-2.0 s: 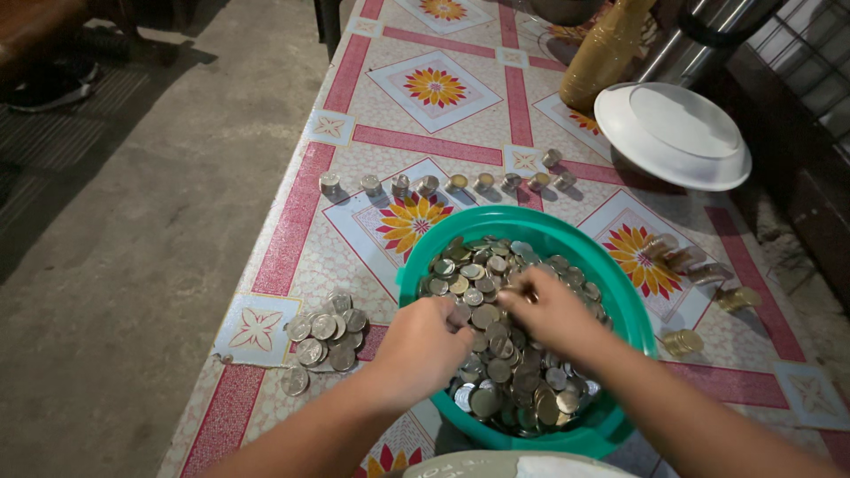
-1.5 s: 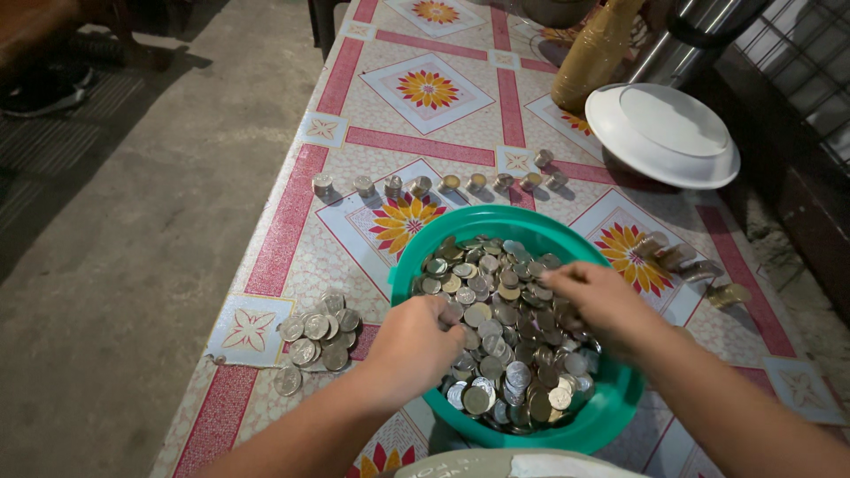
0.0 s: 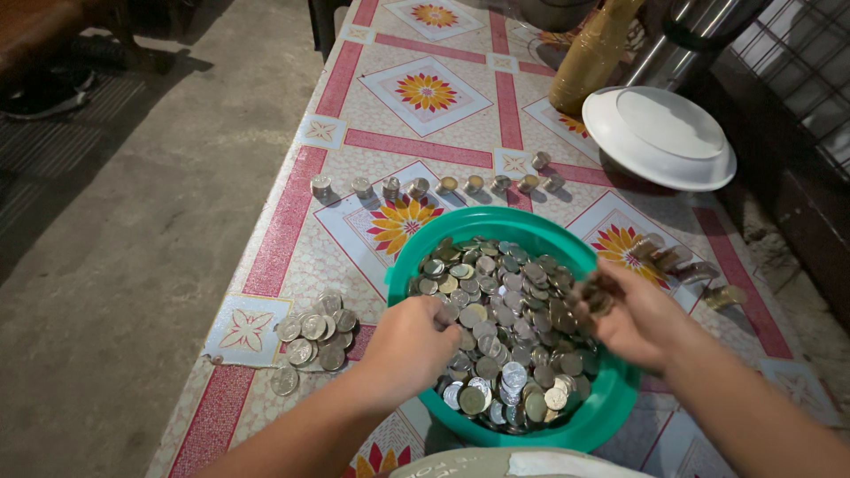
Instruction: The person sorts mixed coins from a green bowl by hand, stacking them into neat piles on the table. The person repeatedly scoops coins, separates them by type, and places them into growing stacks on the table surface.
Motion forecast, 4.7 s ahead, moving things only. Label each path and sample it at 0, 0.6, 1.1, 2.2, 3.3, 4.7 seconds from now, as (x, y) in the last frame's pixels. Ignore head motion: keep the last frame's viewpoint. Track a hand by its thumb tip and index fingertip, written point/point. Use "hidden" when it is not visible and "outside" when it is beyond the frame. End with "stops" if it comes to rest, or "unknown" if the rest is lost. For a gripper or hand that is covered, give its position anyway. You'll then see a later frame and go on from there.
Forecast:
right hand: (606, 265)/(597, 283) (514, 300)/(508, 293) (485, 329)/(495, 303) (462, 284)/(479, 268) (447, 290)/(463, 266) (554, 334)/(568, 315)

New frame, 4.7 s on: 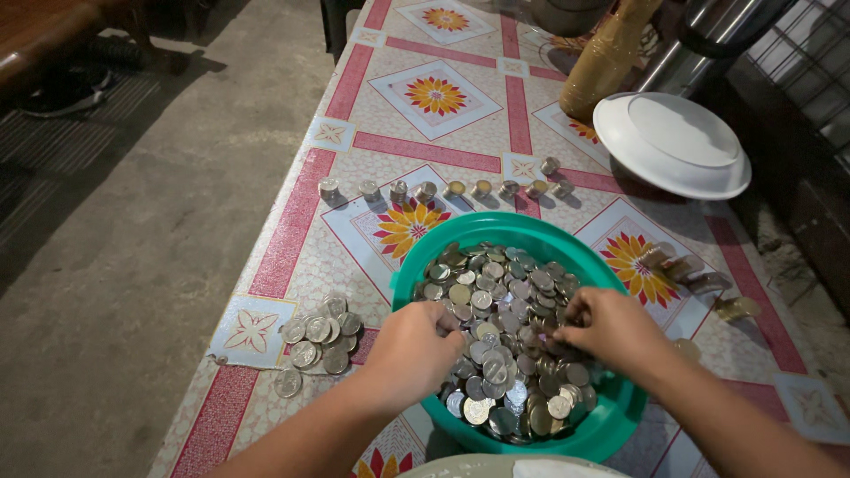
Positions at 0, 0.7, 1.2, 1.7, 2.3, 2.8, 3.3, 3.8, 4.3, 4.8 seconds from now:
stack of silver coins: (448, 321) (447, 321) (445, 322) (445, 322) (441, 320) (442, 325) (449, 325) (455, 325) (475, 309) (453, 343)
left hand: (461, 339)/(451, 339) (462, 338)/(452, 336) (462, 339)/(451, 339) (463, 340)/(453, 339) (459, 332)/(454, 340) (459, 337)/(454, 343) (463, 326)/(464, 336) (462, 299)/(472, 305) (493, 271)/(505, 281) (467, 318)/(478, 326)
right hand: (558, 341)/(572, 322) (614, 276)/(594, 297) (707, 327)/(697, 327) (674, 350)/(672, 333) (653, 297)/(663, 281) (569, 318)/(574, 299) (524, 326)/(526, 302) (527, 298)/(539, 292) (553, 268)/(535, 264) (603, 345)/(602, 333)

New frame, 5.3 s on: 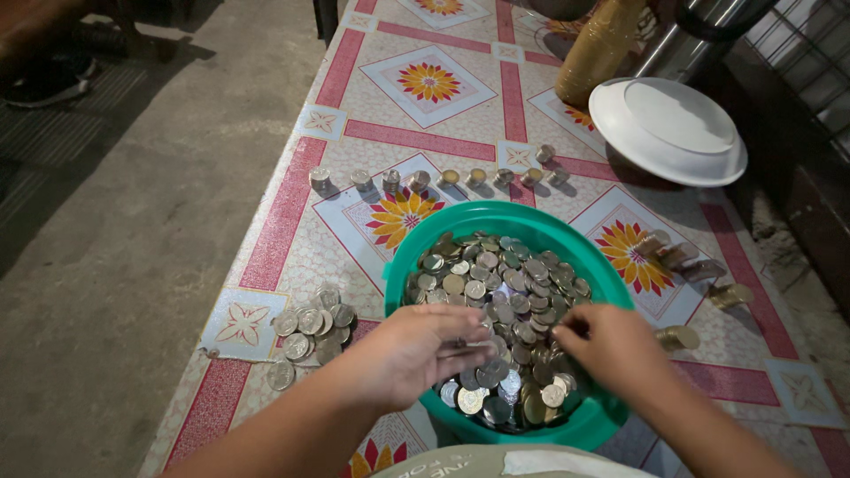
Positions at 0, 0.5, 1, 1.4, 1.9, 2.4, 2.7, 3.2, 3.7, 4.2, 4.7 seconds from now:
stack of silver coins: (454, 344) (462, 333) (456, 343) (457, 348) hidden hidden hidden (454, 318) (447, 312) stops
gold-centred coin with silver rim: hidden hidden hidden hidden (393, 288) (350, 332) (324, 357) stops
left hand: (472, 319)/(475, 318) (473, 307)/(482, 309) (476, 317)/(481, 322) (474, 309)/(472, 310) (372, 290)/(376, 301) (325, 335)/(311, 336) (381, 281)/(377, 281) (467, 335)/(460, 330) (467, 330)/(454, 334) stops
right hand: (555, 337)/(566, 330) (506, 298)/(508, 294) (509, 289)/(525, 276) (494, 299)/(498, 295) (545, 279)/(541, 269) (543, 297)/(528, 268) (530, 339)/(523, 320) (528, 339)/(525, 307) (581, 301)/(576, 291) (551, 336)/(550, 314) (569, 338)/(558, 311)

